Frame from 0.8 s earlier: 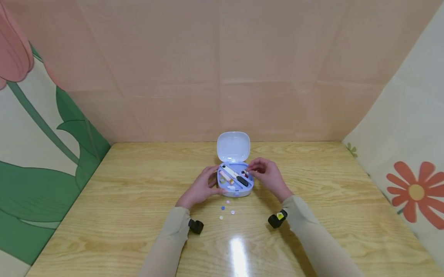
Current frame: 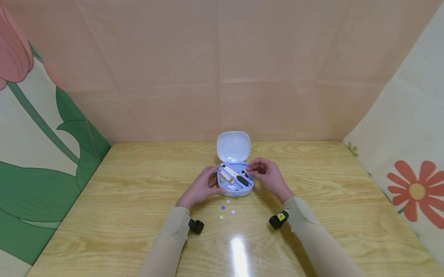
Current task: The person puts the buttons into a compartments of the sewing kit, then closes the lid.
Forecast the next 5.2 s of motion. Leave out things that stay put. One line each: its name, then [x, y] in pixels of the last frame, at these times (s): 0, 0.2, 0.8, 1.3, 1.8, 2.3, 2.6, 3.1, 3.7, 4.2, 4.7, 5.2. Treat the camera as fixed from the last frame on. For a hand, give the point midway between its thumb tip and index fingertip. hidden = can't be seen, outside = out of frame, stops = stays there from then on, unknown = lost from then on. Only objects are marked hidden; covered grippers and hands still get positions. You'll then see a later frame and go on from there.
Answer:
right hand: [258, 170] [257, 170] [259, 170] [261, 170] [259, 175] [255, 184] [254, 188] [249, 197] [244, 207] stops

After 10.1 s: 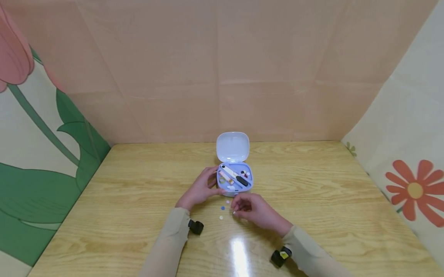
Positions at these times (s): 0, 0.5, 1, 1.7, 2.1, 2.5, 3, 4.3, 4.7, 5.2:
small white button: [234, 212] [239, 206] [244, 196] [246, 190] [248, 182] [249, 178] stops
right hand: [241, 212] [247, 205] [252, 195] [255, 188] [258, 181] [258, 177] [259, 172] [257, 172] [259, 172] [264, 173]

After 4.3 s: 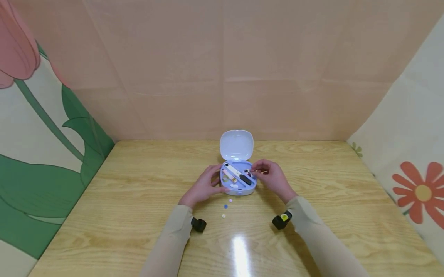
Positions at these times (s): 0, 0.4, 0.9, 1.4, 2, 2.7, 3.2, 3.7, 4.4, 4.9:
right hand: [260, 171] [262, 171] [267, 172] [272, 175] [269, 181] [259, 194] [252, 199] [246, 203] [244, 203] [243, 205]

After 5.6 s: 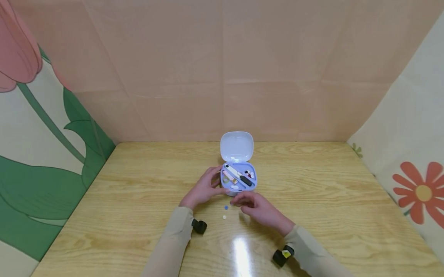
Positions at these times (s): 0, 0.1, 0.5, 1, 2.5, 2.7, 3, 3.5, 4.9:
small pale pink button: [232, 205] [232, 205] [233, 205] [233, 206] [235, 211] [235, 211] [236, 211] [236, 211] [252, 184]
right hand: [245, 206] [245, 206] [243, 206] [243, 207] [242, 210] [242, 211] [242, 211] [244, 210] [261, 182]

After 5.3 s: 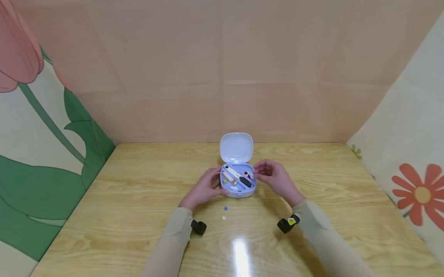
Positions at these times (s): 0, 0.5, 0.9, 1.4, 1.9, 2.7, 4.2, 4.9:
right hand: [263, 172] [260, 169] [258, 168] [257, 169] [258, 170] [261, 173] [257, 191] [249, 199]

